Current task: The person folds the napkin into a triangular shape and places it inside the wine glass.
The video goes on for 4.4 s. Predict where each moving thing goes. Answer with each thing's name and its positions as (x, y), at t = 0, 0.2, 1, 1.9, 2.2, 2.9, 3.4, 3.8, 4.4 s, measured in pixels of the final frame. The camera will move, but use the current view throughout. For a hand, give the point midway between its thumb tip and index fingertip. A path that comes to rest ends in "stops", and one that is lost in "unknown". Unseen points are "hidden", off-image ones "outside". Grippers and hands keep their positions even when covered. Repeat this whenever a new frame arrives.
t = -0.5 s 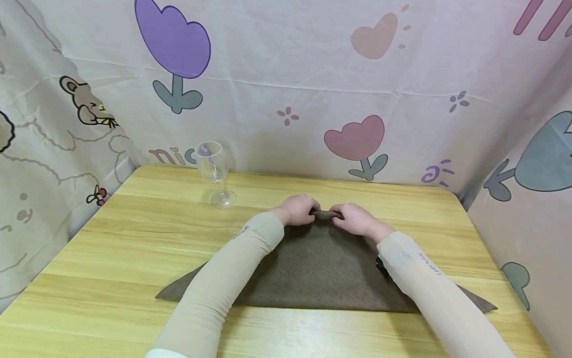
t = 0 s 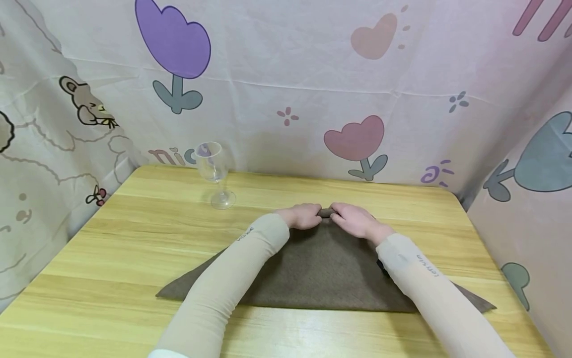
brown cloth napkin: (322, 266) (322, 265) (323, 266) (322, 259) (323, 259) (323, 260) (323, 251) stops
left hand: (314, 219) (317, 218) (310, 228) (305, 225) (300, 229) (304, 232) (304, 226) (300, 224) (305, 230)
right hand: (326, 215) (326, 215) (329, 228) (338, 228) (338, 230) (334, 233) (337, 230) (336, 229) (331, 228)

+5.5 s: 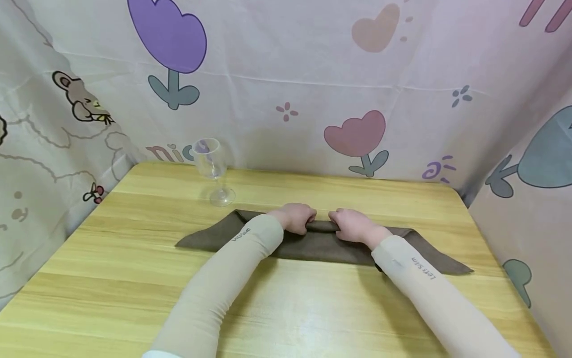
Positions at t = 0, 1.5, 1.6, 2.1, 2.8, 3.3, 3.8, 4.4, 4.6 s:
brown cloth napkin: (323, 241) (323, 233) (323, 233) (323, 234) (324, 233) (323, 233) (328, 227) (329, 207) (330, 202)
left hand: (300, 228) (303, 227) (303, 228) (308, 231) (310, 233) (310, 234) (312, 228) (315, 207) (317, 202)
right hand: (331, 231) (328, 231) (329, 231) (327, 233) (329, 236) (328, 237) (333, 229) (336, 211) (336, 207)

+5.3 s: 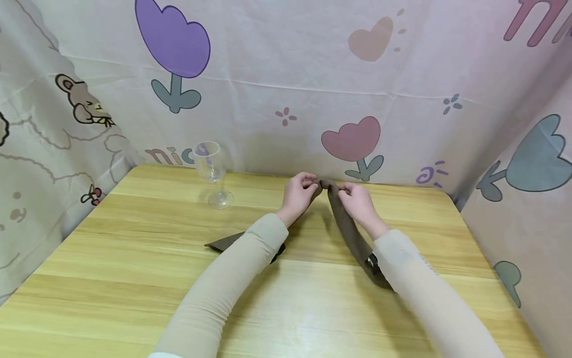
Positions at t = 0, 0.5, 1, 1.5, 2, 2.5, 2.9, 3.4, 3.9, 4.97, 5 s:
brown cloth napkin: (333, 196) (330, 214) (312, 224) (310, 225) (311, 228) (299, 231) (303, 221) (311, 208) (313, 213) (327, 194) (329, 192)
left hand: (313, 181) (315, 179) (318, 176) (324, 186) (322, 184) (321, 189) (316, 205) (311, 201) (324, 202) (307, 175) (302, 172)
right hand: (333, 189) (335, 186) (330, 191) (332, 190) (335, 188) (335, 191) (347, 181) (356, 178) (340, 190) (351, 197) (352, 197)

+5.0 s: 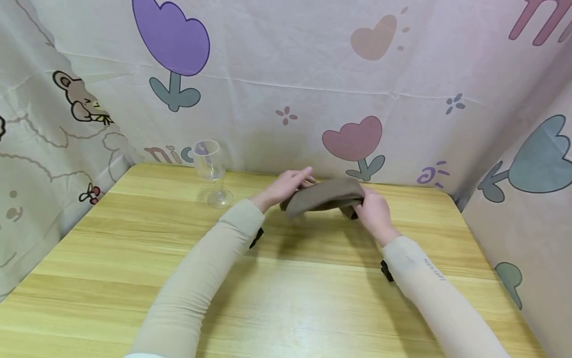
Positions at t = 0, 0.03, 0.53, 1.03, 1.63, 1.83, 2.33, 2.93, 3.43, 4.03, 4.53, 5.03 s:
brown cloth napkin: (327, 194) (330, 192) (363, 174) (368, 175) (367, 177) (367, 176) (367, 175) (367, 174) (369, 174) (376, 172) (383, 170) (397, 171)
clear wine glass: (213, 172) (213, 172) (213, 172) (213, 172) (213, 172) (214, 173) (229, 176) (255, 181) (277, 185) (293, 189) (304, 191) (313, 192)
left hand: (307, 175) (303, 171) (248, 179) (213, 203) (208, 180) (208, 182) (224, 186) (249, 191) (271, 199) (287, 203) (299, 205) (307, 208)
right hand: (351, 197) (353, 197) (358, 187) (359, 185) (359, 185) (359, 185) (358, 183) (358, 184) (359, 184) (366, 182) (372, 181) (377, 175)

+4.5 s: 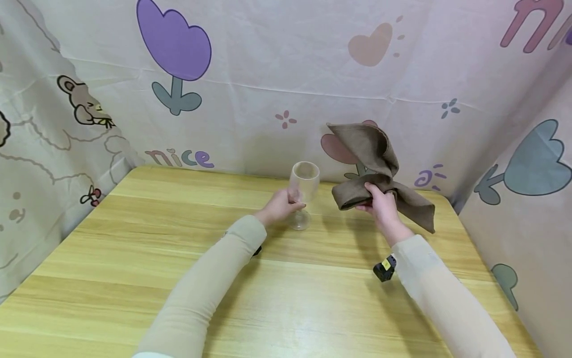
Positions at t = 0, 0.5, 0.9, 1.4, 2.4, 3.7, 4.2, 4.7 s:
brown cloth napkin: (380, 173) (394, 173) (395, 168) (391, 151) (357, 130) (337, 138) (326, 139) (326, 140)
clear wine glass: (303, 193) (312, 194) stops
left hand: (298, 208) (306, 210) stops
right hand: (369, 184) (374, 177) (377, 162) (361, 145) (329, 148) (320, 160) (316, 167) (313, 166)

